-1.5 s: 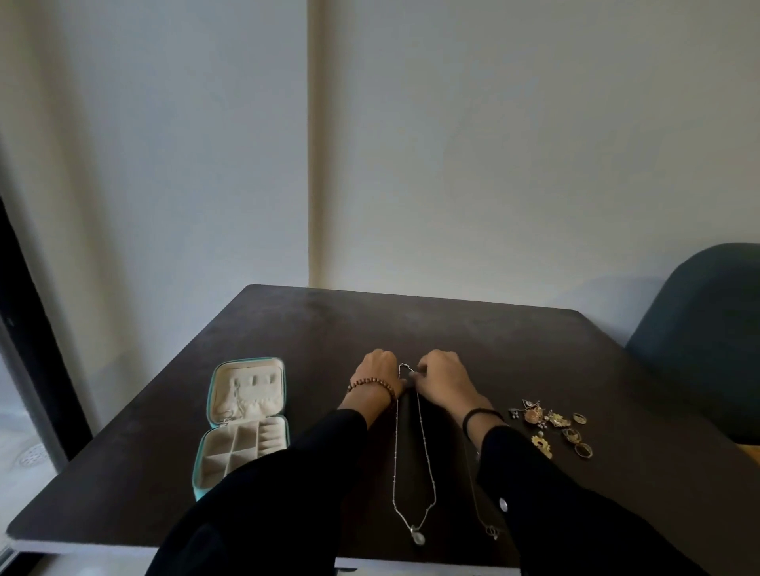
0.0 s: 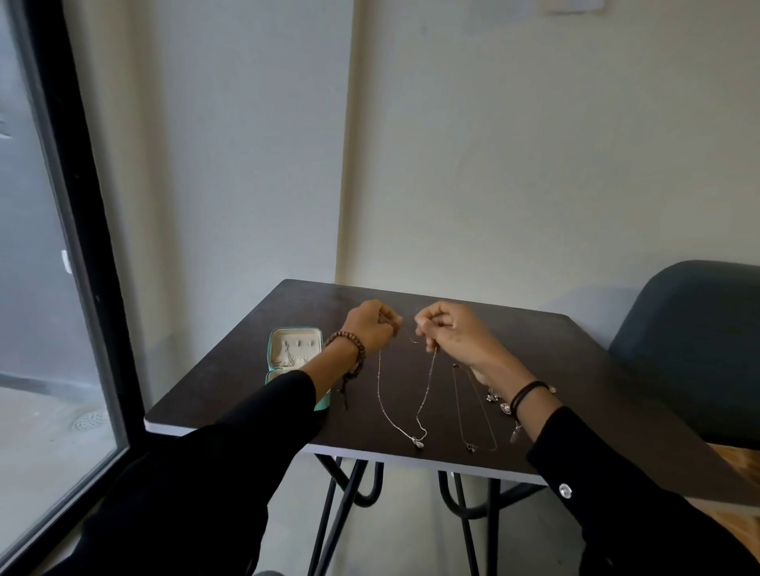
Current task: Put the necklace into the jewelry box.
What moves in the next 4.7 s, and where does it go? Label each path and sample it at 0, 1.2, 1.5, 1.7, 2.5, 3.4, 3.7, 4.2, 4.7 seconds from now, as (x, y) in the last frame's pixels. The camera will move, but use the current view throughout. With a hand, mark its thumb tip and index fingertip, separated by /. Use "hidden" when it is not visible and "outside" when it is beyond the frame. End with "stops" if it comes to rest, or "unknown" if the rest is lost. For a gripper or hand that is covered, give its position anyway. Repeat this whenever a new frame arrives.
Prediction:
silver chain necklace with pendant: (404, 398) (420, 368) (423, 352) (427, 350) (430, 355) (433, 364) (428, 367) (449, 351) (438, 358)
left hand: (393, 323)/(395, 321) (410, 268)/(431, 285) (410, 252)/(429, 264) (411, 255)/(421, 259) (438, 291)/(436, 300) (426, 326)/(428, 317) (422, 332)/(421, 323) (429, 353)/(425, 350) (421, 363)/(427, 367)
right hand: (420, 320)/(418, 325) (442, 300)/(443, 292) (428, 326)/(426, 323) (419, 342)/(418, 342) (444, 306)/(444, 314) (438, 323)/(441, 320) (426, 323)/(428, 342) (462, 303)/(468, 322) (451, 315)/(462, 339)

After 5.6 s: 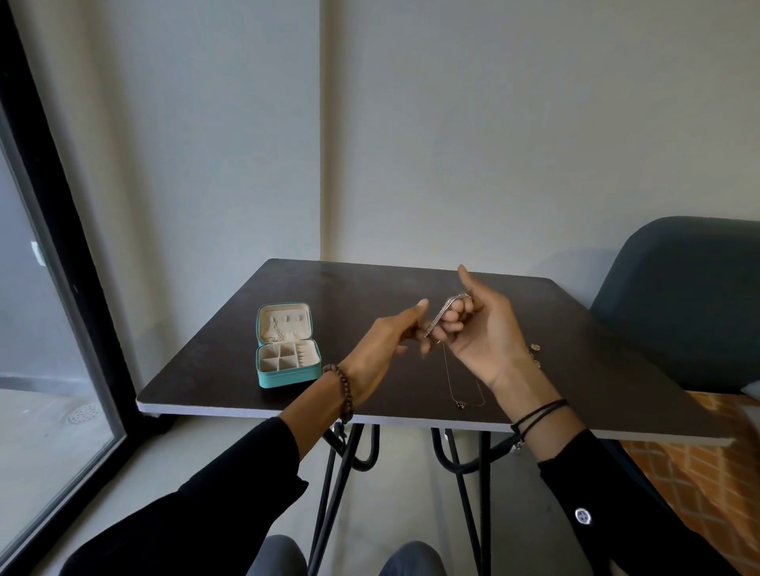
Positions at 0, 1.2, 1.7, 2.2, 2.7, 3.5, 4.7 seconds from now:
silver chain necklace with pendant: (439, 317) (433, 336) (416, 342) (364, 330) (302, 314) (285, 316) (282, 314)
left hand: (425, 301)/(447, 342) (429, 303)/(425, 333) (416, 316)/(413, 350) (354, 297)/(367, 318) (287, 289)/(295, 293) (254, 314)/(254, 322) (258, 308)/(262, 310)
right hand: (457, 267)/(470, 307) (444, 298)/(434, 338) (426, 316)/(422, 331) (364, 293)/(356, 309) (306, 280)/(301, 292) (286, 286)/(282, 298) (285, 291)/(285, 296)

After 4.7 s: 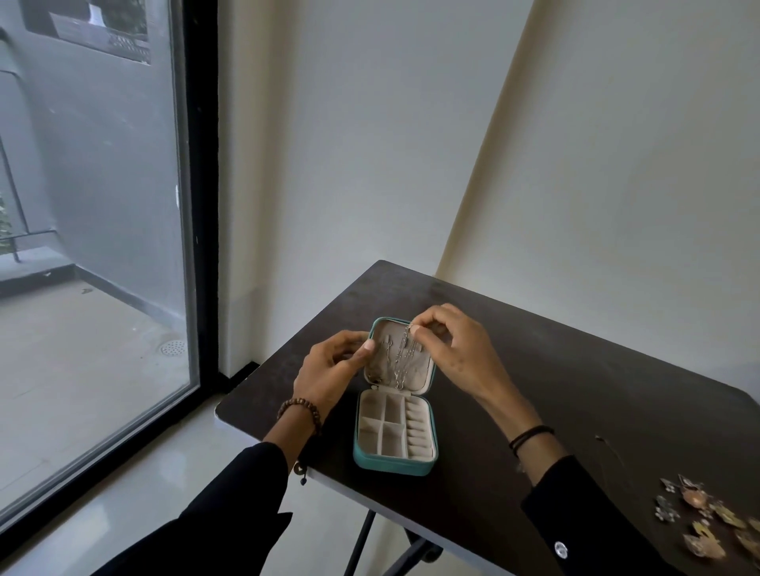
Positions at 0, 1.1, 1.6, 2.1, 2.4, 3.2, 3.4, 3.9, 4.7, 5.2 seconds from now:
left hand: (377, 342)/(377, 340) (372, 344)/(373, 337) (373, 343)/(372, 337) (374, 341)/(374, 334) (373, 342)/(372, 334) (371, 342)/(369, 332) (370, 342)/(369, 333) (369, 340)/(369, 334) (366, 342)/(352, 334) (422, 355)/(423, 343)
right hand: (414, 327)/(412, 333) (415, 334)/(411, 334) (405, 331)/(411, 338) (408, 345)/(406, 337) (409, 348)/(403, 335) (405, 342)/(401, 330) (404, 343)/(401, 326) (408, 356)/(403, 332) (415, 399)/(415, 381) (455, 421)/(456, 408)

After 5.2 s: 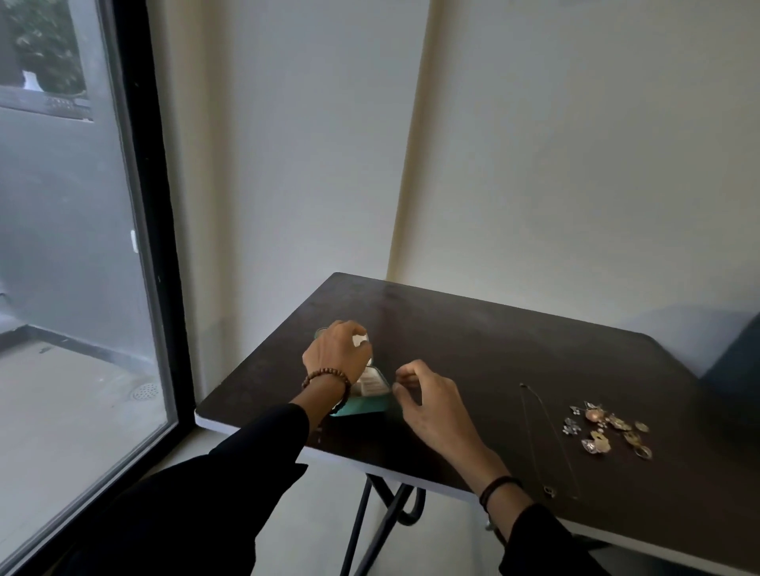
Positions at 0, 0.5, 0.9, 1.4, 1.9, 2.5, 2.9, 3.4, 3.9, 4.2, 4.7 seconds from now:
thin gold necklace with small pendant: (545, 443) (545, 443) (545, 443) (551, 452) (544, 454) (544, 455) (550, 454) (544, 434) (543, 384) (523, 367) (531, 400)
left hand: (364, 337)/(366, 328) (499, 380)/(504, 380) (524, 386)/(511, 369) (516, 379)/(516, 381) (510, 391)/(506, 391) (504, 388)/(505, 395) (504, 363)/(504, 364) (516, 317)/(528, 348) (524, 285)/(526, 283) (502, 290)/(502, 275) (499, 318)/(496, 316)
right hand: (395, 382)/(396, 374) (507, 395)/(504, 392) (537, 389)/(539, 384) (528, 382)/(532, 375) (524, 388)/(528, 378) (529, 400)/(524, 384) (526, 365)/(531, 370) (527, 355)/(528, 359) (545, 359)/(520, 395) (541, 402)/(522, 398) (513, 345)/(515, 339)

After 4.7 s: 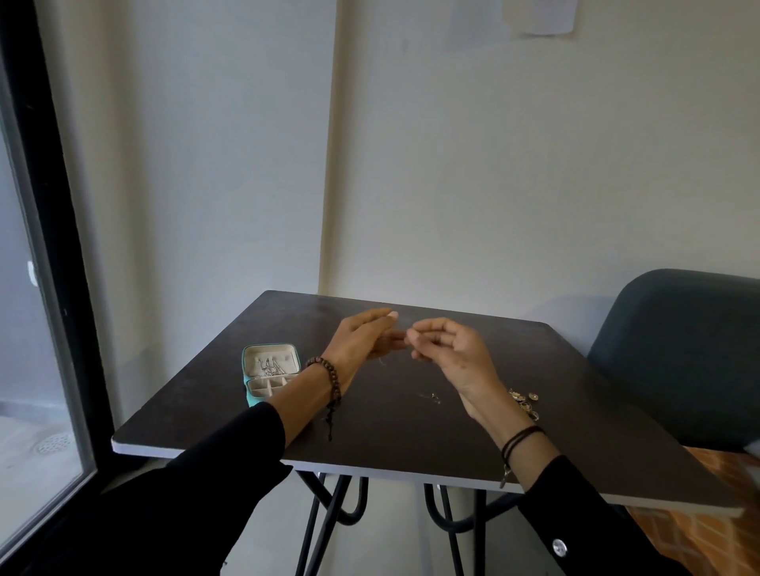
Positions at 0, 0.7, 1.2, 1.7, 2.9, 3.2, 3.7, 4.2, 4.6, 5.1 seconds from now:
thin gold necklace with small pendant: (412, 374) (390, 359) (396, 365) (410, 358) (400, 374) (380, 373) (324, 356) (286, 337) (290, 350) (296, 350)
turquoise jewelry box: (272, 376) (272, 376) (272, 376) (272, 376) (272, 376) (272, 376) (272, 376) (284, 383) stops
left hand: (397, 314)/(399, 314) (406, 322)/(400, 348) (400, 312)/(402, 344) (394, 319)/(409, 361) (386, 345)/(385, 366) (374, 340)/(374, 363) (299, 318)/(311, 333) (244, 360)/(236, 361) (253, 351)/(253, 353) (256, 350)/(254, 349)
right hand: (410, 336)/(413, 331) (412, 318)/(398, 330) (404, 337)/(402, 338) (436, 310)/(450, 344) (408, 346)/(400, 358) (386, 340)/(379, 351) (329, 313)/(319, 324) (289, 302)/(283, 310) (292, 315)/(287, 324) (300, 319)/(296, 328)

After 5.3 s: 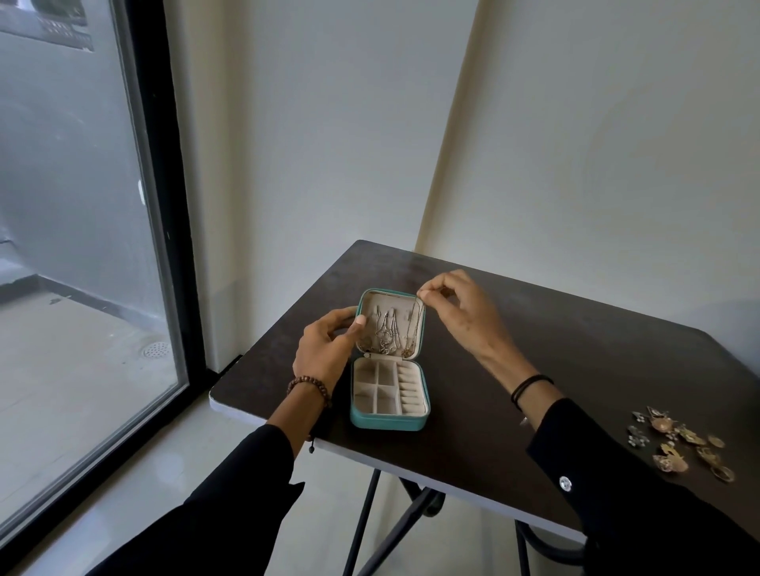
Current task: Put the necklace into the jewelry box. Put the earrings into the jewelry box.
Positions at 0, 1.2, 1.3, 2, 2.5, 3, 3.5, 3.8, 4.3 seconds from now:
thin gold necklace with small pendant: (412, 324) (408, 332) (407, 332) (402, 340) stops
turquoise jewelry box: (389, 360) (389, 359) (389, 359) (390, 361) (387, 360) (375, 354) stops
left hand: (366, 317)/(362, 310) (368, 317)/(362, 307) (368, 318)/(362, 308) (365, 322)/(357, 315) (361, 351)/(357, 328) (463, 361)/(468, 346) (644, 446)/(649, 439) (698, 495)/(694, 460) (686, 476)/(680, 433)
right hand: (423, 292)/(420, 298) (418, 301)/(421, 307) (419, 301)/(422, 306) (413, 351)/(415, 352) (414, 377)/(416, 380) (482, 386)/(481, 384) (641, 448)/(646, 443) (709, 478)/(742, 466) (713, 467)/(725, 464)

